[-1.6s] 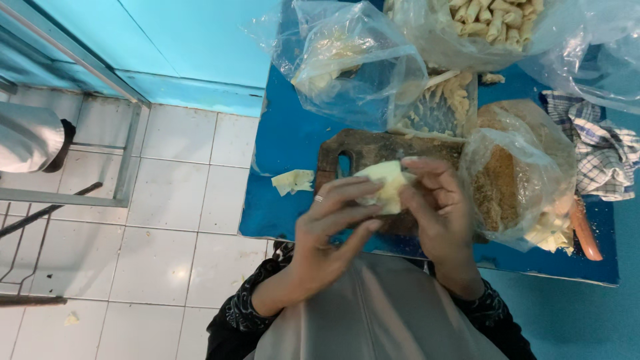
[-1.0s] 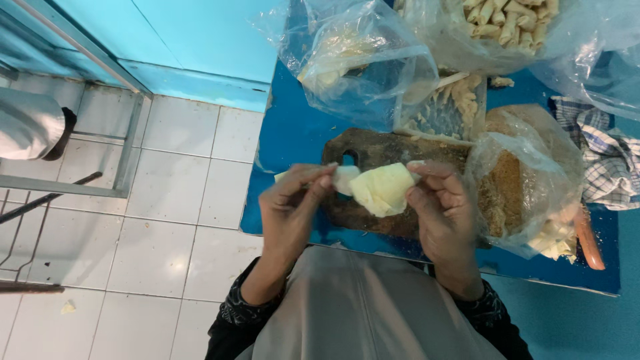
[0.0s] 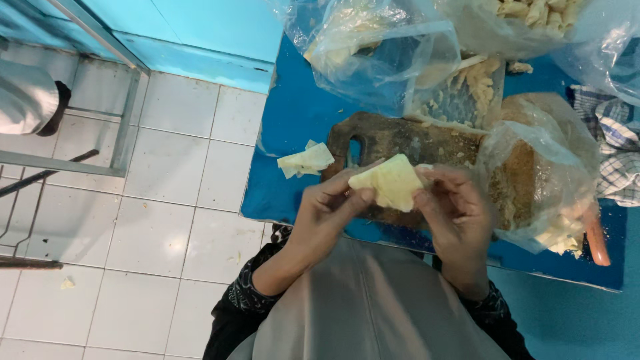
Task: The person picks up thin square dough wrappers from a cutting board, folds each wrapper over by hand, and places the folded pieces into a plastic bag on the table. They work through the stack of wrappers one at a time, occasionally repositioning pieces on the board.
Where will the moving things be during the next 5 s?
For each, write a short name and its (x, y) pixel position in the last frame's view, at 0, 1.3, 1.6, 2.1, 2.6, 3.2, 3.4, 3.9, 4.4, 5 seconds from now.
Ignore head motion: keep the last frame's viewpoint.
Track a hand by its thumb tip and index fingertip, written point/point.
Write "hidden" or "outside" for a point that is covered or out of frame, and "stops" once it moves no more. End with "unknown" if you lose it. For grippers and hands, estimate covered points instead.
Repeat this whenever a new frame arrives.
stack of yellow dough wrappers: (388, 182) (380, 166) (309, 182) (303, 191) (303, 184) stops
pale dough wrapper scrap: (308, 159) (308, 159) (308, 159) (308, 159) (308, 159) (317, 153) (315, 141) (372, 206) (389, 210) (397, 205)
thin dough wrapper: hidden (377, 202) (441, 188) (435, 164) (432, 172) (388, 168) stops
left hand: (371, 196)/(382, 172) (360, 187)/(367, 164) (299, 196)/(296, 168) (299, 200)/(293, 173) (298, 188)/(288, 162) (310, 162)/(309, 152) (304, 157)/(311, 153) (359, 196)/(378, 209) (366, 198)/(388, 215) (380, 206)/(384, 215)
right hand: (418, 193)/(425, 172) (392, 198)/(403, 186) (442, 188)/(459, 169) (433, 168)/(441, 143) (445, 178)/(457, 159) (411, 169)/(419, 141) (430, 179)/(434, 157) (392, 204)/(396, 169) (399, 212)/(409, 170) (413, 200)/(419, 169)

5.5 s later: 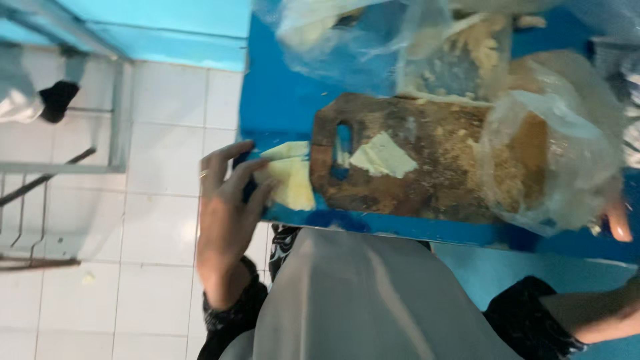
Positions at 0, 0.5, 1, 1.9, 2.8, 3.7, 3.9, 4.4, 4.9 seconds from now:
thin dough wrapper: hidden (296, 175) (302, 196) (378, 201) (388, 163) (389, 164) (385, 164) stops
left hand: (269, 180)/(262, 160) (280, 176)/(272, 168) (294, 193)/(284, 185) (373, 205)/(374, 155) (365, 183)/(370, 159) (365, 189)/(371, 161) (366, 192)/(371, 165) (359, 190)/(369, 161) (342, 181)/(351, 157)
right hand: (619, 225)/(633, 213) (566, 179)/(584, 167) (323, 190)/(322, 148) (395, 198)/(385, 168) (485, 138)/(477, 97) (422, 165)/(411, 133) (401, 176)/(386, 139) (502, 132)/(476, 99) (545, 177)/(539, 119)

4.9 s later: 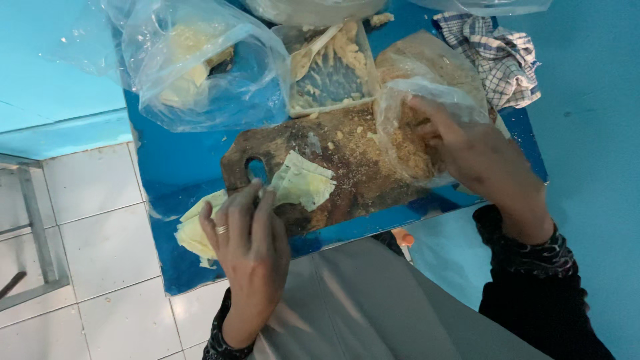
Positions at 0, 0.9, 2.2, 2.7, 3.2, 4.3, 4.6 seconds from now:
left hand: (271, 214)/(269, 189) (283, 202)/(275, 198) (294, 205)/(287, 198) (292, 206)/(287, 193) (291, 216)/(292, 184) (294, 214)/(296, 188) (291, 201)/(292, 186)
right hand: (443, 143)/(416, 98) (320, 199)/(322, 172) (331, 196)/(333, 177) (320, 203)/(321, 176) (330, 194)/(332, 174) (318, 193)/(314, 175) (317, 185)/(314, 175)

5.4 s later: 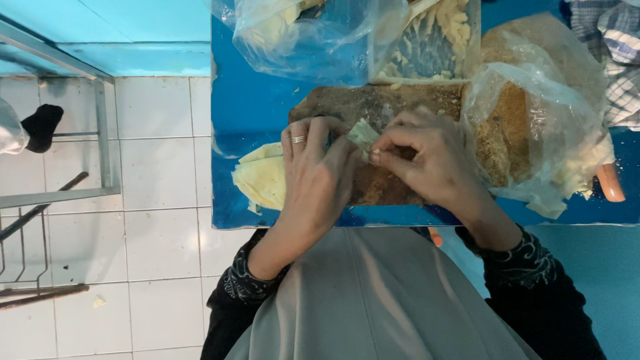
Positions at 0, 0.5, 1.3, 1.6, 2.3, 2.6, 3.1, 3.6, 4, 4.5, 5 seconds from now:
left hand: (354, 154)/(351, 146) (357, 169)/(361, 153) (352, 170)/(346, 160) (351, 162)/(347, 153) (352, 160)/(353, 147) (355, 166)/(356, 148) (356, 163)/(358, 146) (351, 158)/(351, 144) (354, 149)/(350, 139) (340, 154)/(345, 133) (341, 114)/(336, 96)
right hand: (372, 157)/(379, 153) (376, 158)/(376, 150) (373, 163)/(376, 155) (369, 163)/(372, 155) (377, 161)/(378, 150) (374, 155)/(379, 147) (375, 158)/(382, 149) (375, 150)/(388, 138) (371, 142)/(386, 134) (375, 145)/(380, 133) (364, 108)/(381, 99)

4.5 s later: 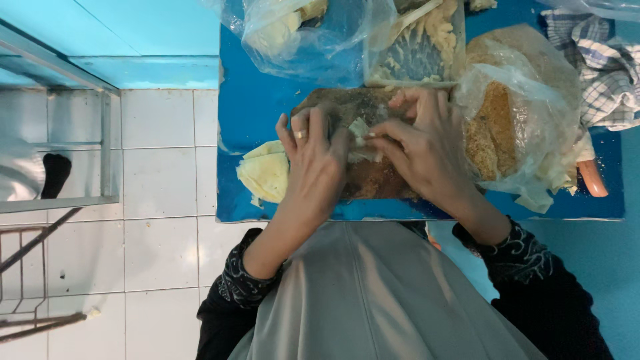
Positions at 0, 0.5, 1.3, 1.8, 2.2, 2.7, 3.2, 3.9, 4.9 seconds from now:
thin dough wrapper: (359, 132) (357, 128) (391, 104) (386, 157) (377, 151) (378, 156) (369, 152) (387, 163) hidden
left hand: (339, 153)/(344, 132) (340, 116)/(334, 99) (345, 143)/(338, 126) (373, 158)/(373, 143) (367, 151)/(365, 142) (359, 158)/(365, 143) (371, 164)/(367, 146) (372, 166)/(370, 139) (287, 159)/(274, 143)
right hand: (371, 144)/(376, 133) (361, 110)/(377, 102) (399, 111)/(388, 108) (389, 151)/(378, 119) (382, 163)/(390, 122) (396, 171)/(419, 124) (392, 166)/(415, 123) (399, 168)/(398, 124) (575, 101)/(631, 24)

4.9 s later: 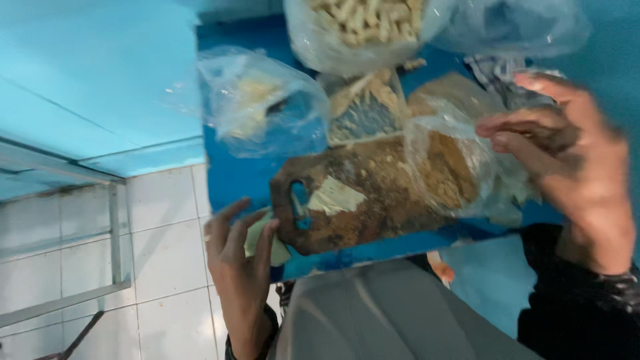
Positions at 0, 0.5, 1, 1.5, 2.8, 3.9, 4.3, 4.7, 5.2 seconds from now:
thin dough wrapper: hidden hidden hidden hidden (332, 224) (354, 211) (414, 70) stops
left hand: (273, 226)/(260, 215) (308, 220)/(297, 211) (297, 229)/(288, 222) (298, 223)/(293, 218) (324, 236)/(321, 226) (338, 237)/(326, 215) (306, 219)/(292, 206) (311, 212)/(302, 210) (319, 210)/(310, 205)
right hand: (497, 138)/(512, 80) (453, 150)/(452, 123) unknown

